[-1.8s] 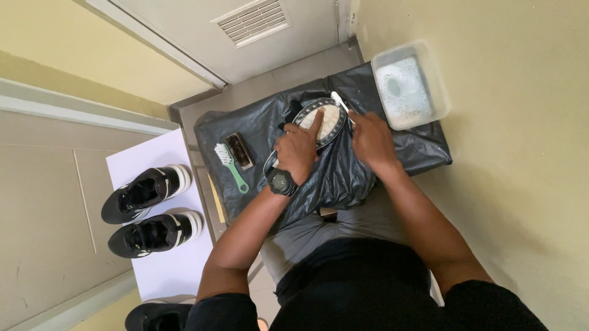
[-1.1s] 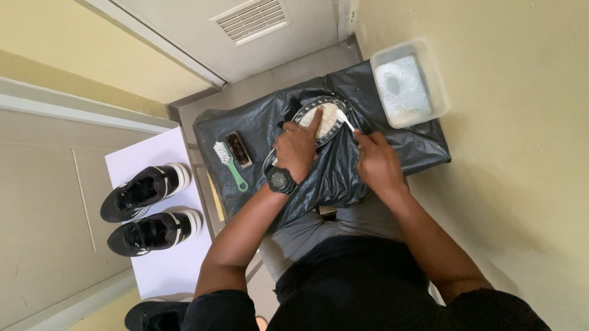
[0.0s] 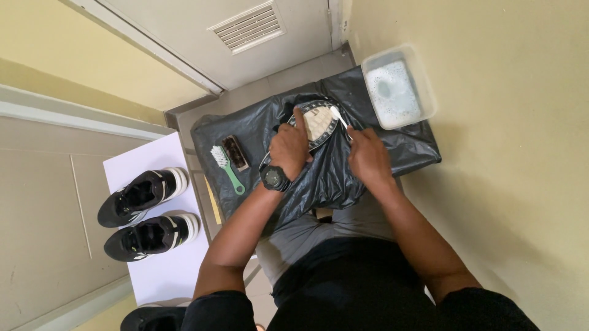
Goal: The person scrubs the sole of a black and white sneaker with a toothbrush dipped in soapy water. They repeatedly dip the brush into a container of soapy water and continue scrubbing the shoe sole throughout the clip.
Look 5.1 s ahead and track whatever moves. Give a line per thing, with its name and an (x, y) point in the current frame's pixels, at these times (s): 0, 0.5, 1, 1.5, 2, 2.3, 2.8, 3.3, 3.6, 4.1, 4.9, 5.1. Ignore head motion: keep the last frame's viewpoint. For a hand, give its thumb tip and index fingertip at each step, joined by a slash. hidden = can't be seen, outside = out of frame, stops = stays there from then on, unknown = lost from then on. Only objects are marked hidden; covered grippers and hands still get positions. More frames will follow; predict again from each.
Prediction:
white toothbrush: (343, 123) (317, 119) (323, 114) (334, 112) (300, 141) (319, 118) (326, 114) (294, 153) (313, 123) (342, 113) (307, 129) (325, 115)
left hand: (311, 159)/(298, 109) (312, 164)/(286, 121) (313, 161)/(287, 117) (312, 161)/(281, 111) (293, 140)/(277, 112) (312, 157)/(272, 122) (302, 162)/(276, 137) (303, 162)/(273, 145) stops
right hand: (354, 142)/(349, 131) (330, 134)/(322, 123) (335, 132)/(330, 122) (345, 133)/(340, 119) (316, 156)/(303, 145) (335, 135)/(327, 125) (339, 133)/(331, 119) (314, 167)/(303, 156) (330, 141)/(321, 127) (350, 130)/(345, 119) (322, 146)/(314, 135) (337, 134)/(330, 123)

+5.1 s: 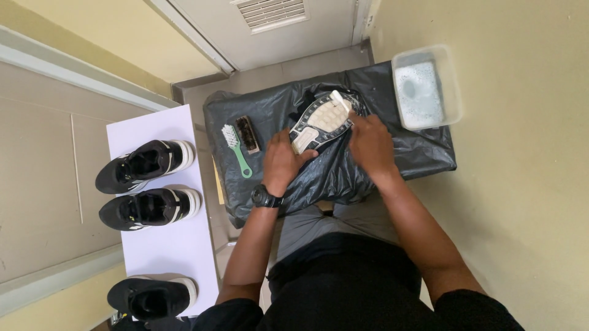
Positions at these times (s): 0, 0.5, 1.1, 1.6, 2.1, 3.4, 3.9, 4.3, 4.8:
white toothbrush: (346, 107) (366, 120) (328, 156) (355, 134) (340, 141) (350, 110) (320, 136) (351, 109) (336, 116)
right hand: (356, 128)/(349, 115) (373, 141)/(369, 127) (343, 177)/(334, 161) (364, 158)/(359, 144) (358, 161)/(347, 150) (359, 131)/(353, 118) (336, 151)/(328, 140) (363, 129)/(357, 116) (349, 134)/(341, 124)

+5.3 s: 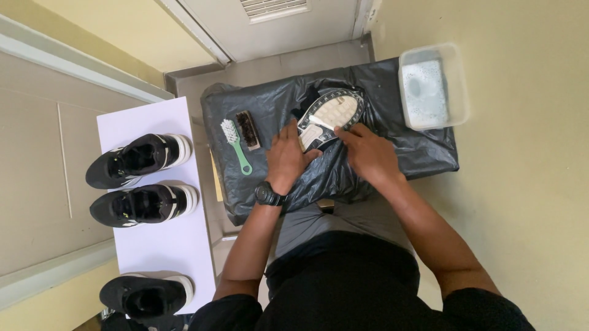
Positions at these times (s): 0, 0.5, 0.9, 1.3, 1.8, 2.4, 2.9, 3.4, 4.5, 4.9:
white toothbrush: (328, 126) (368, 112) (362, 133) (336, 138) (341, 138) (327, 130) (359, 107) (367, 107) (356, 108) (361, 107)
left hand: (319, 153)/(294, 120) (320, 153)/(294, 120) (320, 154)/(295, 121) (320, 154)/(295, 121) (319, 152)/(295, 120) (320, 153)/(295, 120) (320, 153)/(295, 120) (320, 154)/(296, 120) (314, 136)/(313, 97) (304, 117)/(319, 103)
right hand: (345, 140)/(335, 131) (376, 129)/(372, 119) (372, 154)/(366, 141) (352, 155)/(343, 142) (358, 155)/(348, 144) (343, 145)/(335, 136) (371, 123)/(365, 112) (374, 128)/(372, 113) (364, 130)/(359, 117) (368, 129)/(365, 116)

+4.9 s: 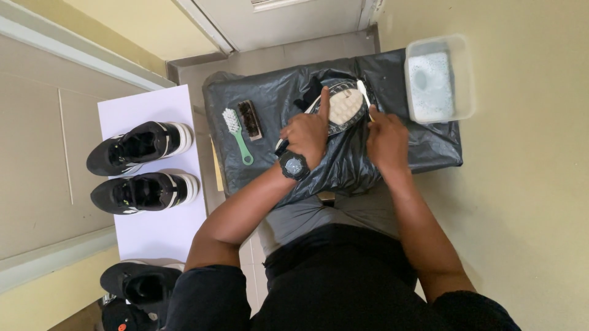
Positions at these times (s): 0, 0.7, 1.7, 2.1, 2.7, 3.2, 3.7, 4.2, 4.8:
white toothbrush: (367, 100) (336, 126) (350, 107) (333, 133) (365, 102) (343, 114) (341, 119) (372, 102) (340, 117)
right hand: (373, 123)/(371, 109) (351, 142)/(341, 132) (358, 131)/(354, 116) (345, 148)/(337, 141) (371, 125)/(368, 112) (352, 132)/(346, 124) (351, 135)/(345, 128) (380, 124)/(377, 110) (353, 134)/(346, 125)

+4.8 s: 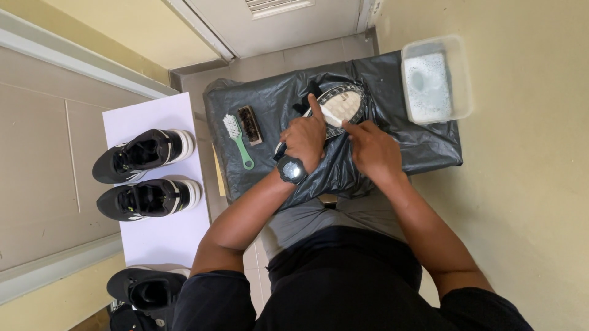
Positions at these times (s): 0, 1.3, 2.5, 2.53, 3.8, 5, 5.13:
white toothbrush: (338, 120) (368, 122) (359, 101) (360, 101) (351, 101) (329, 126) (333, 116)
left hand: (305, 115)/(314, 95) (306, 120)/(313, 96) (321, 156)/(312, 93) (322, 156)/(310, 95) (325, 142)/(294, 130) (316, 153)/(286, 132) (316, 154)/(284, 133)
right hand: (351, 137)/(345, 128) (377, 144)/(373, 130) (367, 124)/(360, 109) (368, 123)/(362, 109) (361, 126)/(354, 109) (343, 143)/(335, 130) (345, 137)/(339, 124)

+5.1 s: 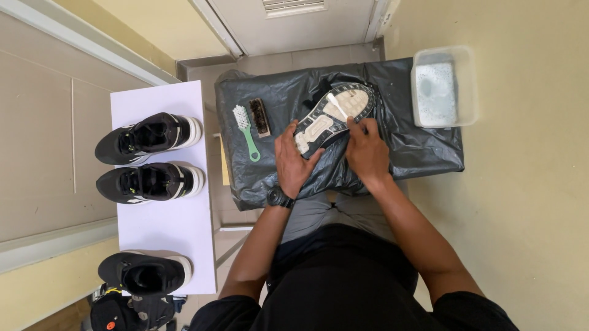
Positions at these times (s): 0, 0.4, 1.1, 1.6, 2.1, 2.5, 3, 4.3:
white toothbrush: (343, 112) (314, 137) (325, 127) (302, 148) (306, 153) (304, 131) (307, 151) (306, 153)
left hand: (324, 148)/(294, 124) (318, 152)/(277, 126) (318, 153)/(273, 125) (317, 149)/(261, 127) stops
right hand: (353, 134)/(348, 120) (328, 157)/(320, 142) (340, 148)/(332, 136) (325, 158)/(312, 151) (327, 153)/(317, 152) (322, 141)/(314, 134) (326, 151)/(318, 152) (327, 158)/(317, 156)

